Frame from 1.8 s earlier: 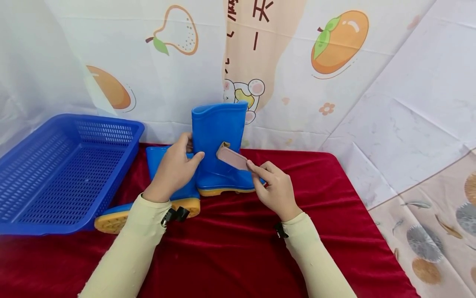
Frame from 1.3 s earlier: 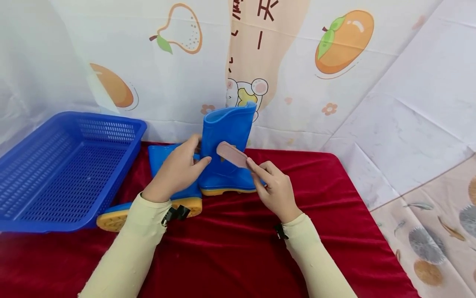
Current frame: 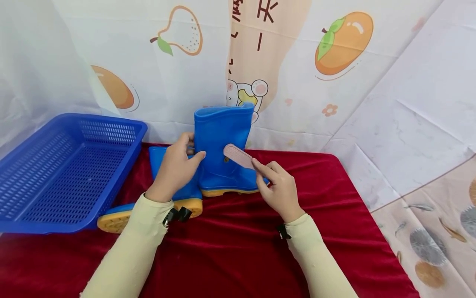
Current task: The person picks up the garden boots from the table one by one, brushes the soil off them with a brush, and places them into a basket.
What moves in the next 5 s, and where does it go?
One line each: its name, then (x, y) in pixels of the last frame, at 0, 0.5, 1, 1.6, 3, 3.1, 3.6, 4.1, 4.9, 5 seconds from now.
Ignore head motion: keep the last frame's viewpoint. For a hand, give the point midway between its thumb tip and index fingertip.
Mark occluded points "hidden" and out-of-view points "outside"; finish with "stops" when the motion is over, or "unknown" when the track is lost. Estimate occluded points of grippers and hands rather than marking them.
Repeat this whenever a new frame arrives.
blue rubber boot with yellow sole: (222, 154) (225, 150) (216, 148) (214, 148) (215, 140) (211, 136) (210, 141) (210, 140) (204, 128) hidden
pink cleaning brush: (248, 161) (247, 159) (246, 163) (246, 167) (260, 157) (265, 153) (259, 158) (242, 187) (257, 180) hidden
left hand: (199, 142) (202, 140) (194, 135) (195, 144) (192, 139) (191, 139) (189, 141) (192, 141) (179, 130) unknown
right hand: (254, 167) (252, 166) (253, 167) (251, 171) (265, 170) (269, 168) (265, 171) (247, 192) (263, 186) unknown

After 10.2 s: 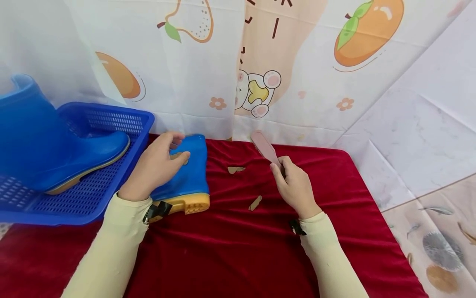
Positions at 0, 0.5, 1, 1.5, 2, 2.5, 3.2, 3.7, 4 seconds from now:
blue rubber boot with yellow sole: (181, 180) (181, 180) (181, 180) (180, 182) (180, 182) (182, 181) (180, 177) (180, 176) (185, 158)
left hand: (182, 145) (179, 149) (158, 155) (159, 162) (158, 164) (159, 160) (162, 154) (166, 146) (168, 131)

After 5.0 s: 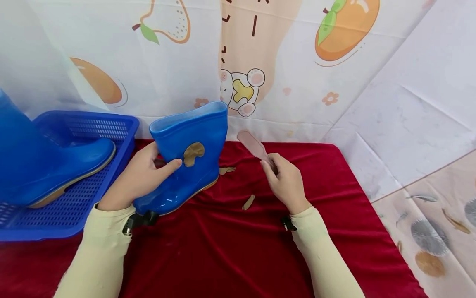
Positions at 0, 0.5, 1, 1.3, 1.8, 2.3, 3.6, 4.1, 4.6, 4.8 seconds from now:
blue rubber boot with yellow sole: (187, 163) (182, 154) (185, 159) (188, 163) (193, 166) (192, 166) (190, 167) (188, 165) (185, 163) (189, 166)
pink cleaning brush: (259, 151) (261, 139) (249, 145) (238, 153) (234, 158) (232, 160) (223, 162) stops
left hand: (174, 149) (166, 145) (176, 143) (182, 147) (191, 156) (188, 149) (189, 152) (182, 146) (178, 144) (184, 148)
right hand: (262, 163) (263, 152) (252, 157) (246, 163) (242, 166) (241, 167) (230, 165) stops

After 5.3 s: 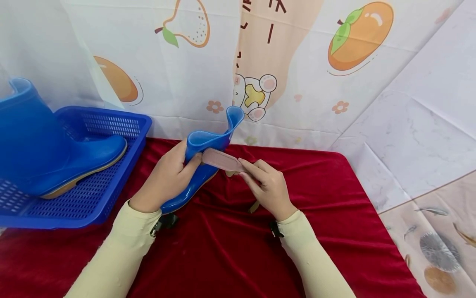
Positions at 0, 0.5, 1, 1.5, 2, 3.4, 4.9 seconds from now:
blue rubber boot with yellow sole: (202, 166) (199, 163) (196, 161) (199, 163) (197, 163) (198, 161) (196, 145)
pink cleaning brush: (231, 164) (232, 164) (234, 164) (231, 166) (232, 166) (234, 165) (254, 148)
left hand: (199, 149) (195, 146) (191, 142) (197, 146) (193, 143) (193, 144) (176, 144)
right hand: (238, 168) (238, 168) (240, 169) (237, 171) (237, 171) (239, 170) (259, 157)

